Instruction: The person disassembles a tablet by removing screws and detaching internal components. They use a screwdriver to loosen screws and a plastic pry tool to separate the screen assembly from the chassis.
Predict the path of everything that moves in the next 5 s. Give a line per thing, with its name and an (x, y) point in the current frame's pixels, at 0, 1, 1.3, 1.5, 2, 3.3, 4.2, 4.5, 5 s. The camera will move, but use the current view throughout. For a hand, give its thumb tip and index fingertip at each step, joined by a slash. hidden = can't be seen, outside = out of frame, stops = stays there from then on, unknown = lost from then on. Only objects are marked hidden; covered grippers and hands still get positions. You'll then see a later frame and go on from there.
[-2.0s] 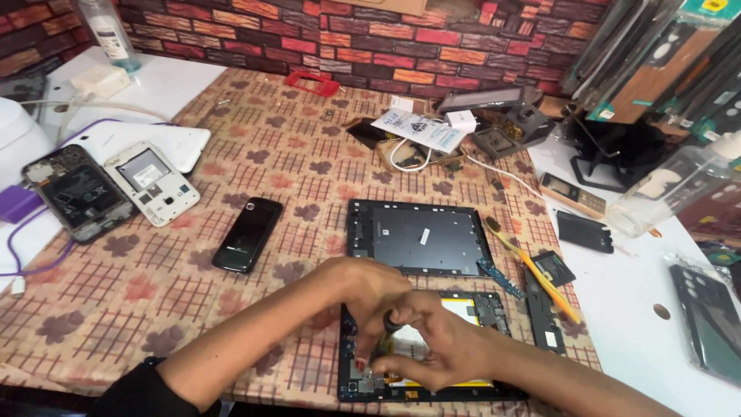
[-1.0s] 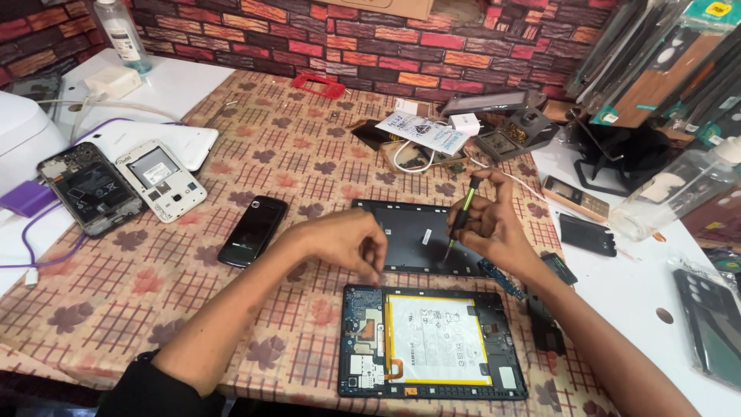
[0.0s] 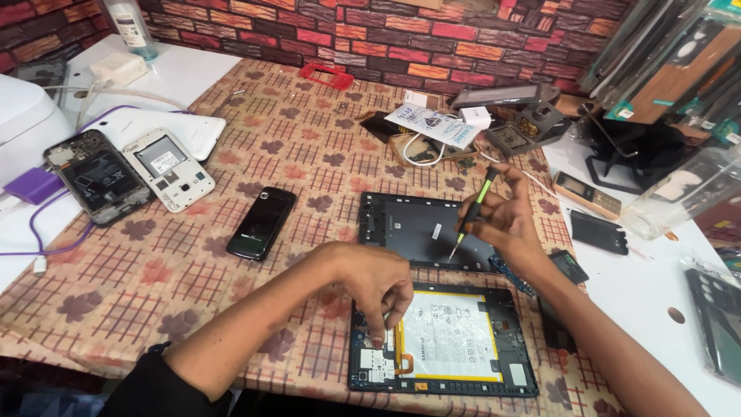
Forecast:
black and green screwdriver: (474, 211) (403, 310) (401, 310) (401, 311) (404, 321) (406, 361) (404, 363) (412, 364) (409, 351)
right hand: (468, 226)/(490, 167) (402, 341)/(407, 258) (401, 340)/(407, 259) (400, 339)/(404, 261) (402, 351)/(413, 274) (402, 384)/(411, 351) (416, 380)/(426, 360) (396, 393)/(413, 339) (415, 373)/(428, 336)

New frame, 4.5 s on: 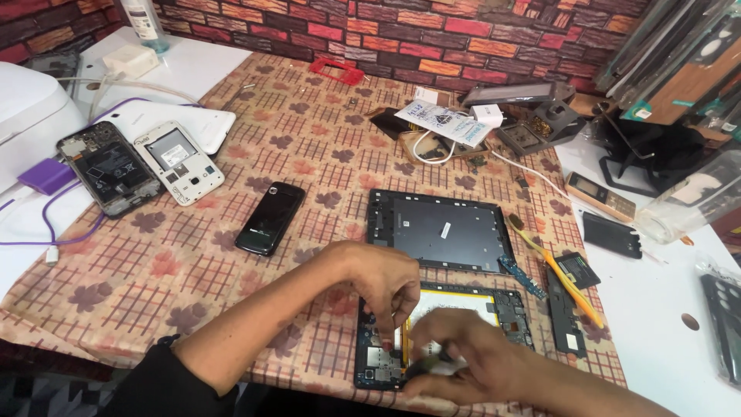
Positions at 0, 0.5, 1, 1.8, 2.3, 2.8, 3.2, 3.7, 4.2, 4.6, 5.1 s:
black and green screwdriver: (424, 365) (422, 352) (418, 349) (412, 344) (447, 241) (464, 209) (469, 211) (410, 319) (403, 317) (405, 314) (408, 321)
right hand: (407, 394)/(426, 340) (428, 375)/(442, 338) outside/(419, 403) (418, 371)/(420, 328) (440, 260)/(485, 210) (454, 226)/(491, 179) (460, 222)/(500, 175) (401, 342)/(423, 262) (398, 342)/(415, 264) (397, 339)/(416, 263) (401, 346)/(424, 270)

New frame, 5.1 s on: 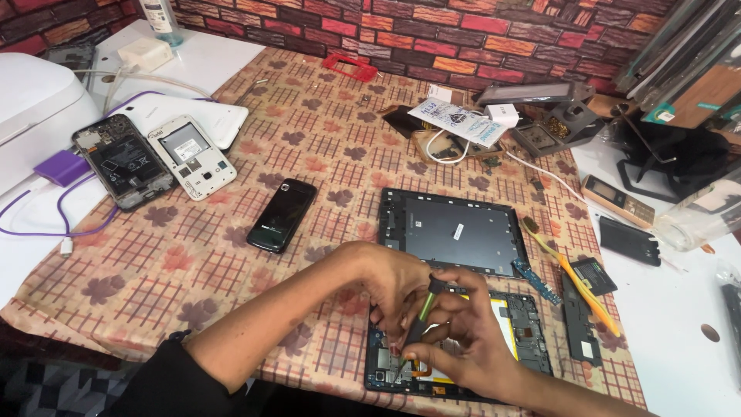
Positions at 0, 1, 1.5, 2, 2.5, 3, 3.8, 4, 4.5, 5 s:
black and green screwdriver: (420, 324) (415, 362) (408, 360) (416, 373) (418, 343) (413, 354) (424, 395) (403, 415) (417, 332) (448, 241)
left hand: (389, 343)/(399, 330) (389, 339)/(394, 330) (391, 345)/(395, 327) (394, 342)/(398, 324) (381, 308)/(385, 283) (377, 303)/(384, 281) (377, 302)/(385, 281) (375, 301)/(383, 282) (378, 301)/(377, 279) (377, 270)/(393, 263)
right hand: (413, 350)/(438, 273) (416, 392)/(425, 355) (402, 385)/(417, 343) (411, 398)/(419, 359) (417, 367)/(433, 321) (429, 369)/(438, 346) (406, 414)/(400, 381) outside/(417, 413) (414, 356)/(431, 297) (450, 248)/(481, 210)

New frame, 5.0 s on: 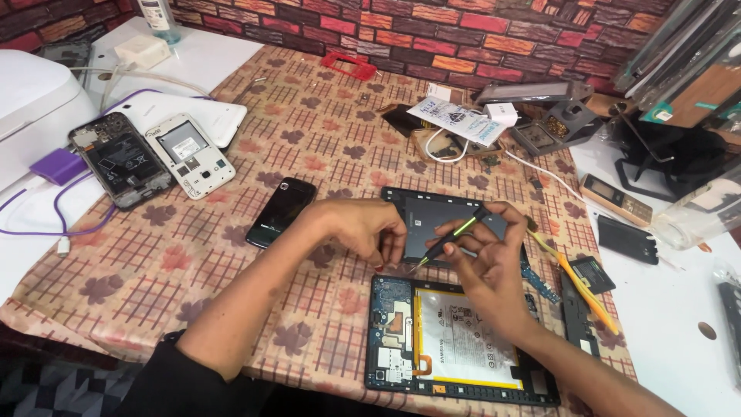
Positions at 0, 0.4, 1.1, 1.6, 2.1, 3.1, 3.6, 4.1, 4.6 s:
black and green screwdriver: (447, 240) (460, 241) (450, 251) (455, 252) (472, 225) (544, 212) (562, 244) (616, 239) (534, 217)
opened tablet with yellow-edged battery: (457, 339) (457, 339) (457, 339) (457, 339) (457, 339) (457, 339) (456, 344) (442, 341) (438, 339)
left hand: (376, 269)/(392, 262) (376, 273)/(387, 263) (401, 281)/(411, 275) (415, 294)/(420, 282) (402, 244)/(408, 233) (416, 182)/(421, 174) (475, 412)/(528, 370) (452, 399)/(504, 360) (398, 203)/(392, 182)
right hand: (449, 247)/(480, 209) (456, 247)/(480, 201) (446, 259)/(472, 217) (452, 257)/(477, 209) (471, 231)/(507, 197) (543, 220)/(526, 172) (559, 258)/(536, 214) (606, 242)/(582, 203) (516, 238)/(536, 232)

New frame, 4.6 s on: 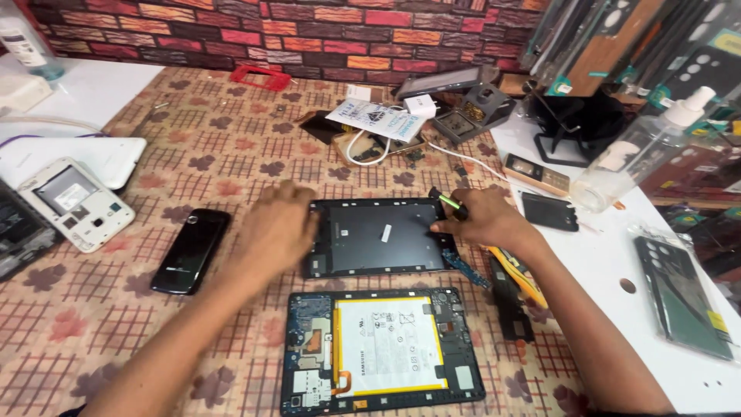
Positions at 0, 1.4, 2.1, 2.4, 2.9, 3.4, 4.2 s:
black and green screwdriver: (455, 206) (450, 213) (464, 230) (492, 236) (492, 241) (488, 229) (436, 274)
opened tablet with yellow-edged battery: (381, 350) (381, 350) (381, 350) (380, 343) (377, 344) (349, 344) (351, 343)
small blue circuit board: (465, 269) (465, 269) (465, 269) (465, 269) (465, 269) (465, 269) (434, 325)
left hand: (316, 217)/(307, 196) (309, 224)/(301, 204) (365, 251)/(372, 246) (415, 380)/(449, 345) (409, 371)/(435, 343) (400, 355)/(399, 346) (402, 343)/(415, 332)
right hand: (442, 229)/(460, 220) (453, 228)/(448, 210) (456, 258)/(448, 247) (492, 256)/(481, 225) (491, 260)/(490, 232) (475, 255)/(481, 228) (434, 308)/(423, 300)

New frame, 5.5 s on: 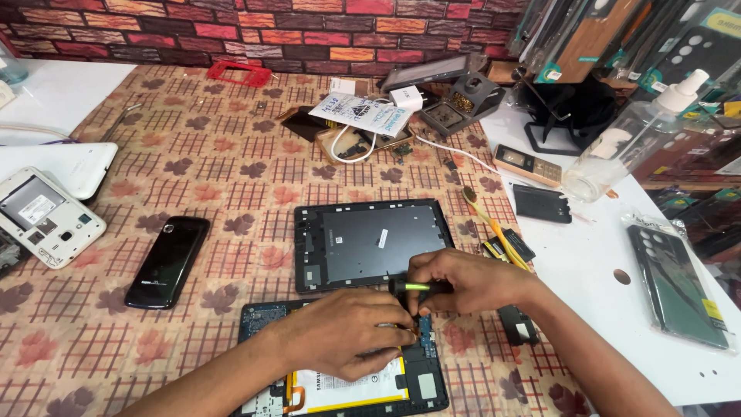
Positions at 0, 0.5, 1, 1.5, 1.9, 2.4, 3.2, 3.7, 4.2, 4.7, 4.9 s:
black and green screwdriver: (424, 287) (424, 288) (418, 288) (414, 286) (422, 283) (424, 284) (428, 275) (426, 277) (424, 276) (467, 236) (508, 210)
left hand: (390, 355)/(408, 340) (392, 355)/(404, 341) (393, 357)/(404, 344) (389, 357)/(407, 341) (398, 376)/(414, 345) (398, 382)/(412, 346) (391, 348)/(405, 330) (401, 362)/(406, 333) (389, 356)/(408, 333) (388, 357)/(411, 331) (399, 364)/(414, 327)
right hand: (425, 318)/(415, 315) (424, 324)/(416, 318) (421, 321)/(409, 300) (425, 323)/(406, 293) (429, 309)/(422, 296) (427, 304)/(437, 296) (429, 300)/(431, 293) (421, 300)/(432, 292) (421, 299)/(433, 290) (453, 256)/(462, 253) (488, 230)/(492, 227)

